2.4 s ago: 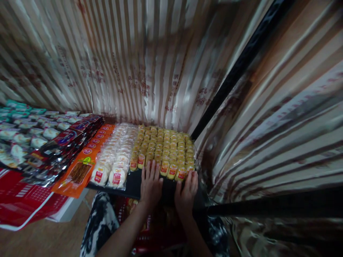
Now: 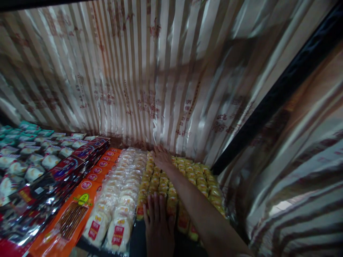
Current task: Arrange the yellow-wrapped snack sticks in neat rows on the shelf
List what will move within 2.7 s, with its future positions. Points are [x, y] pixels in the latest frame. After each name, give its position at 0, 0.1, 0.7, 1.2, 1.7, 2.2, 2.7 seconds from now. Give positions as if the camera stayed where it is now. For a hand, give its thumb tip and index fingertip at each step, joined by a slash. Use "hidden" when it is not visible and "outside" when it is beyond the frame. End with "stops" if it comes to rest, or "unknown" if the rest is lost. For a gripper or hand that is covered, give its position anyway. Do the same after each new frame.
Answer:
right hand: [152, 152]/[155, 147] [155, 152]/[158, 150] [165, 158]/[168, 154] [169, 165]/[175, 159] [173, 168]/[179, 162] [183, 170]/[191, 165] [234, 213]/[234, 202]

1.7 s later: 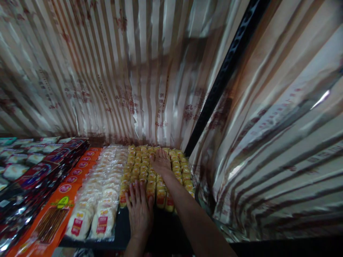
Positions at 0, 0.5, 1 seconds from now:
right hand: [152, 156]/[158, 151] [161, 157]/[168, 152] [195, 181]/[198, 174]

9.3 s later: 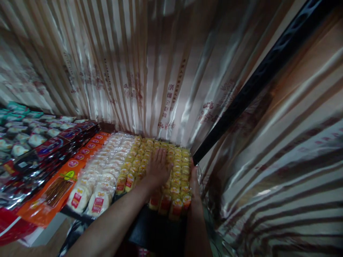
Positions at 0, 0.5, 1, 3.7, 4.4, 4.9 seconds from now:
left hand: [172, 165]/[165, 154] [164, 161]/[158, 149] [167, 158]/[160, 149] [180, 155]/[174, 147] [196, 175]/[192, 164] [193, 178]/[191, 165]

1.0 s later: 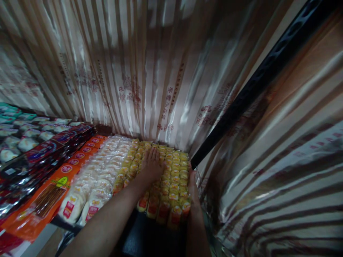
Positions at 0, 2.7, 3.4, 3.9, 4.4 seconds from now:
left hand: [165, 162]/[158, 152] [178, 158]/[173, 149] [195, 179]/[191, 168] [192, 182]/[189, 169] [197, 207]/[197, 203]

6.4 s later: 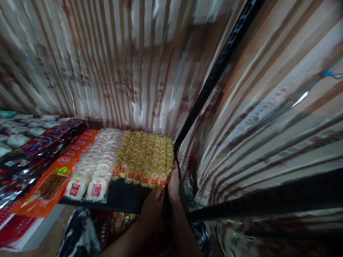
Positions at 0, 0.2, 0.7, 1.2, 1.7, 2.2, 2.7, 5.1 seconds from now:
left hand: [157, 201]/[164, 191] [157, 199]/[163, 189] [160, 194]/[165, 192] [151, 187]/[155, 189] [138, 181]/[137, 180] [136, 178]/[135, 180] [141, 183]/[142, 186] unknown
right hand: [176, 170]/[176, 162] [178, 173]/[178, 168] [166, 175]/[176, 167] [155, 176]/[173, 166] [168, 173]/[177, 165] [170, 168]/[176, 163] [179, 174]/[181, 167] unknown

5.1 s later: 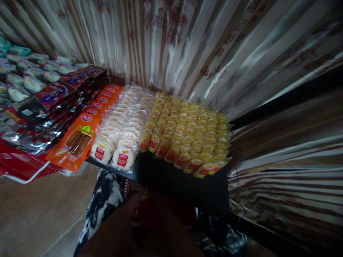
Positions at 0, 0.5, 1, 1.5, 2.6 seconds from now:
yellow-wrapped snack stick: hidden [144, 199] [161, 212] [188, 201] [261, 154]

